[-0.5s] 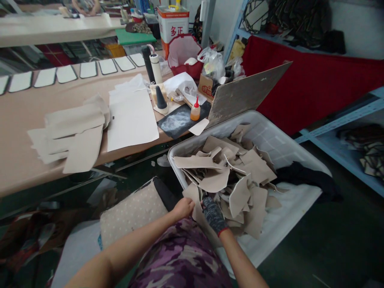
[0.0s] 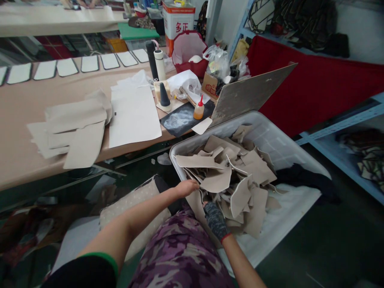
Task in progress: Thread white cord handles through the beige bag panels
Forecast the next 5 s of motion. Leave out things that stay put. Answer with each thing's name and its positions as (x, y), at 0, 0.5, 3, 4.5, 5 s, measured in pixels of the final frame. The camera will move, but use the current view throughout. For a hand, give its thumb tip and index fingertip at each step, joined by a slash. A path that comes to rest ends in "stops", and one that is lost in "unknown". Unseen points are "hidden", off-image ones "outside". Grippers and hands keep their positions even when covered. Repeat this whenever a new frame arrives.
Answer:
left hand: (195, 191)/(200, 192) (193, 192)/(195, 196) (195, 195)/(197, 196) (200, 201)/(202, 204) (200, 200)/(202, 202)

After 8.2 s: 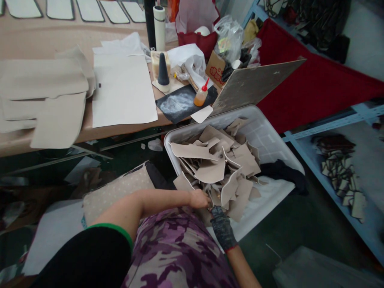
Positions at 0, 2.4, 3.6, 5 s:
beige bag panel: (193, 196) (198, 204) (191, 201) (195, 201)
right hand: (213, 216)/(210, 211) (216, 217)/(215, 215) (196, 188)/(197, 191) unknown

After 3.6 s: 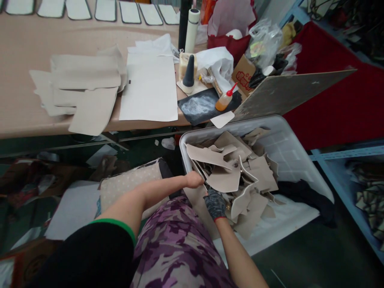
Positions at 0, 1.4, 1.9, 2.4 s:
beige bag panel: (200, 205) (204, 206) (206, 208) (212, 204)
left hand: (200, 185)/(199, 187) (204, 183)/(206, 184) (204, 186)/(205, 187) (202, 178)/(202, 178)

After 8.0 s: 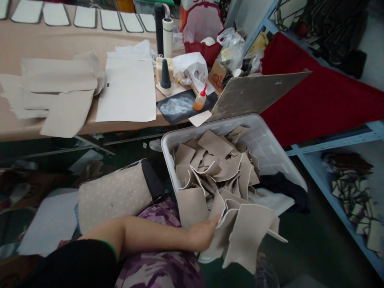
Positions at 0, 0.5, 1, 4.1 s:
bunch of beige bag panels: (241, 230) (239, 225) (241, 226) (271, 255)
left hand: (213, 237)/(219, 216) (215, 225)/(219, 215) (214, 214)/(210, 214) (233, 234)/(232, 231)

